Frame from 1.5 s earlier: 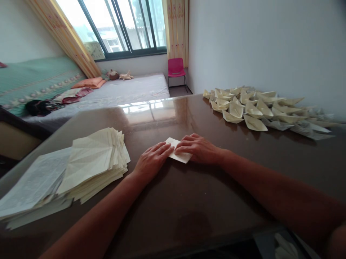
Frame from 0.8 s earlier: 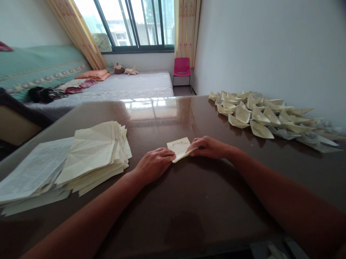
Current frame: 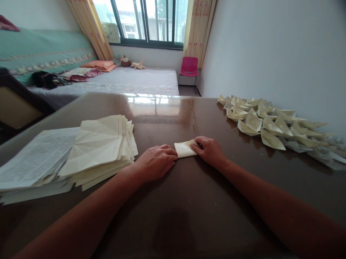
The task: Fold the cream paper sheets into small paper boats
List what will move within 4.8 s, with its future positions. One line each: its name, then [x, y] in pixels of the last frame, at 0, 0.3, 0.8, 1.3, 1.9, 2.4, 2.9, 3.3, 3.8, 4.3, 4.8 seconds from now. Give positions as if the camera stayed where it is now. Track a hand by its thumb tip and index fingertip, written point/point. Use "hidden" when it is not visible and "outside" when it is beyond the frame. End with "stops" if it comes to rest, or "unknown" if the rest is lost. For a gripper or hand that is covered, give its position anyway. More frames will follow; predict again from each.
left hand: [176, 161]/[179, 162] [185, 165]/[186, 156] [190, 175]/[189, 156] [191, 173]/[188, 156] [191, 172]/[189, 156] [184, 167]/[182, 159] [180, 156]/[175, 151] [179, 157]/[180, 136] [186, 163]/[189, 159] [180, 163]/[189, 159] [179, 163]/[186, 161]
right hand: [192, 145]/[198, 149] [192, 145]/[197, 149] [192, 144]/[197, 148] [192, 144]/[194, 144] [193, 164]/[185, 154] [203, 163]/[198, 156] [201, 155]/[200, 155] [198, 153]/[198, 146] [200, 153]/[197, 155] [202, 158]/[197, 159] [198, 150]/[201, 154]

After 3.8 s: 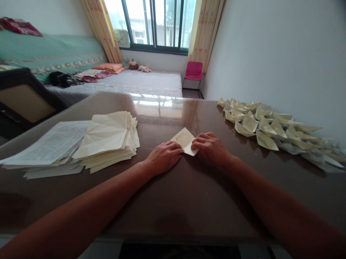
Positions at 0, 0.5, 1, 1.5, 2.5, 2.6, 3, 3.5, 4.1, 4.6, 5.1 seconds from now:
left hand: [181, 156]/[185, 153] [177, 156]/[185, 154] [175, 156]/[182, 155] [176, 157]/[182, 155] [181, 158]/[187, 152] [181, 158]/[188, 152] [182, 159]/[189, 153] [181, 158]/[189, 153] [175, 152]/[181, 149] [181, 156]/[180, 159] [181, 150]/[178, 150]
right hand: [195, 148]/[193, 151] [197, 153]/[192, 154] [193, 146]/[197, 150] [192, 146]/[195, 148] [191, 145]/[195, 147] [191, 145]/[195, 147] [192, 151]/[190, 150] [203, 154]/[202, 157] [193, 148]/[187, 147] [194, 162]/[187, 157] [189, 155]/[188, 152]

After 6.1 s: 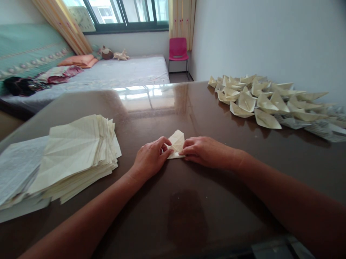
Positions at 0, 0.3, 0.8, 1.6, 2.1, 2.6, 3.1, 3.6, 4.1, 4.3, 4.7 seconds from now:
folded cream paper sheet: [176, 145] [176, 145] [176, 145] [175, 146] [175, 145] [175, 145] [174, 145] [174, 146] [172, 146] [172, 146] [169, 158]
left hand: [172, 149]/[170, 147] [171, 149]/[170, 147] [173, 160]/[178, 156] [167, 164]/[183, 156] [168, 163]/[182, 156] [169, 165]/[182, 156] [172, 165]/[184, 156] [172, 166]/[183, 157] [170, 160]/[177, 152] [170, 159]/[174, 149] [160, 149]/[171, 141]
right hand: [187, 158]/[184, 160] [188, 161]/[180, 158] [192, 156]/[180, 158] [196, 148]/[181, 155] [190, 157]/[186, 156] [186, 157]/[188, 157] [188, 154]/[188, 153] [188, 148]/[181, 148] [182, 152]/[177, 148] [181, 157]/[177, 146] [182, 152]/[175, 151]

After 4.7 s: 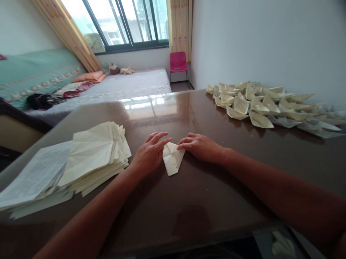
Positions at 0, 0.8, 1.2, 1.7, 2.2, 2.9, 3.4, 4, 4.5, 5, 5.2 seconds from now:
folded cream paper sheet: [173, 156] [177, 151] [177, 152] [177, 151] [177, 151] [177, 151] [177, 152] [179, 151] stops
left hand: [165, 148]/[174, 141] [176, 160]/[177, 153] [175, 161]/[175, 156] [175, 162]/[174, 158] [173, 160]/[173, 158] [172, 153]/[172, 156] [169, 151]/[172, 144] [175, 161]/[180, 152] [174, 161]/[178, 153] [165, 162]/[167, 160] [167, 162]/[168, 159]
right hand: [184, 150]/[177, 150] [186, 162]/[178, 153] [187, 163]/[177, 150] [186, 157]/[178, 154] [186, 159]/[178, 153] [183, 147]/[183, 150] [183, 146]/[185, 145] [184, 146]/[183, 145] [190, 155]/[187, 152] [196, 152]/[195, 154] [195, 152]/[194, 153]

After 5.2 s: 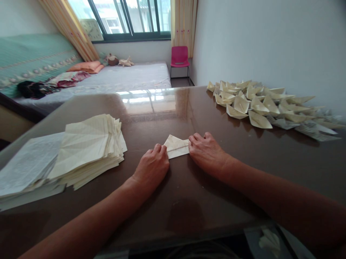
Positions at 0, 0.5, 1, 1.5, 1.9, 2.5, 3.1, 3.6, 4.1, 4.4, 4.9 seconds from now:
folded cream paper sheet: [176, 147] [176, 147] [176, 147] [177, 151] [176, 155] [178, 145] [176, 138] [176, 136] [176, 135] [174, 136] [175, 140]
left hand: [163, 158]/[165, 156] [165, 158]/[167, 154] [161, 155]/[163, 156] [175, 149]/[178, 140] [175, 149]/[181, 139] [167, 140]/[169, 131] [161, 138]/[162, 136] [165, 137]/[164, 135] [164, 136]/[164, 134] [164, 136]/[164, 139] [167, 139]/[160, 147]
right hand: [192, 149]/[191, 151] [189, 153]/[187, 152] [186, 143]/[190, 142] [182, 149]/[184, 145] [182, 148]/[183, 146] [187, 138]/[187, 140] [187, 134]/[188, 136] [187, 133]/[188, 135] [187, 131]/[189, 133] [185, 132]/[187, 134] [184, 134]/[187, 138]

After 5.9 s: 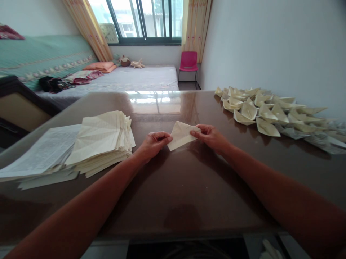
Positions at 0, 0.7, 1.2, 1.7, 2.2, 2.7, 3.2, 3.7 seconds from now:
folded cream paper sheet: [182, 135] [182, 137] [182, 140] [184, 142] [181, 140] stops
left hand: [173, 138]/[173, 142] [170, 141]/[174, 140] [165, 145]/[173, 141] [174, 150]/[177, 150] [174, 147]/[174, 150] [173, 141]/[175, 139] [175, 143]/[181, 136] [179, 151]/[185, 144]
right hand: [192, 133]/[192, 135] [190, 145]/[190, 129] [195, 141]/[192, 138] [196, 143]/[195, 143] [194, 142]/[191, 144] [192, 139]/[191, 139] stops

